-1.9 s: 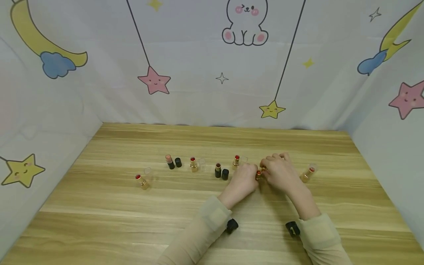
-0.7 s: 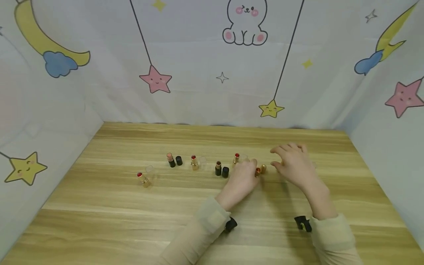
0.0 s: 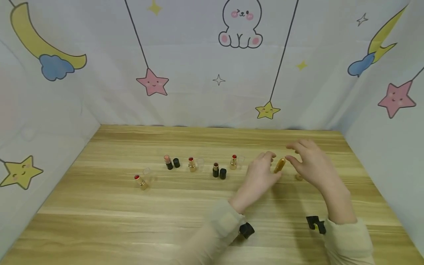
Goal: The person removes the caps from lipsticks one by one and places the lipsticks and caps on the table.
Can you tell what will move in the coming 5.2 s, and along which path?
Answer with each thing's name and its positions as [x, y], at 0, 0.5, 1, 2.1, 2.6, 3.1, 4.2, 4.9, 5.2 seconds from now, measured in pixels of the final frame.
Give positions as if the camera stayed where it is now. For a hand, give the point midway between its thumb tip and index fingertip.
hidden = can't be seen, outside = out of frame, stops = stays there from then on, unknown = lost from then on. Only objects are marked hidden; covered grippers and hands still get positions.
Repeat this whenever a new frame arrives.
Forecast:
gold lipstick tube: [278, 169] [279, 168] [282, 166] [283, 166] [291, 170] [287, 175] [288, 175] [287, 162] [284, 157]
gold lipstick cap: [282, 162] [282, 162] [285, 160] [286, 162] [299, 166] [300, 173] [309, 172] [313, 168] [299, 166]
left hand: [274, 164] [275, 167] [275, 168] [276, 166] [282, 170] [283, 173] [285, 176] [281, 163] [279, 160]
right hand: [282, 153] [278, 159] [278, 160] [278, 161] [292, 165] [298, 171] [306, 170] [309, 166] [295, 165]

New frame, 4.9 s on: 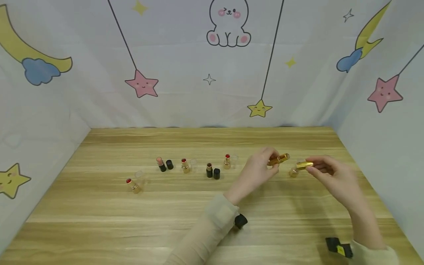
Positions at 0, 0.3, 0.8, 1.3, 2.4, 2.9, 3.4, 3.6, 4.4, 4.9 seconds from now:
gold lipstick tube: [279, 160] [277, 155] [269, 156] [268, 157] [267, 161] stops
gold lipstick cap: [305, 165] [291, 163] [278, 163] [273, 167] stops
left hand: [273, 161] [271, 158] [263, 160] [259, 159] [258, 163] [258, 162] [260, 158] [264, 156] [289, 168] [287, 172]
right hand: [301, 163] [288, 162] [273, 161] [268, 165] [267, 166] [266, 165] [267, 159] [270, 157] [293, 157] [292, 160]

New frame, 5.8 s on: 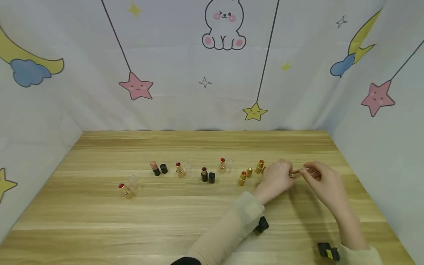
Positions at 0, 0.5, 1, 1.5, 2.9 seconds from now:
clear lipstick cap: [300, 172] [302, 174] [302, 174] [317, 170] [301, 177]
right hand: [296, 167] [301, 170] [304, 169] [317, 166] [297, 172]

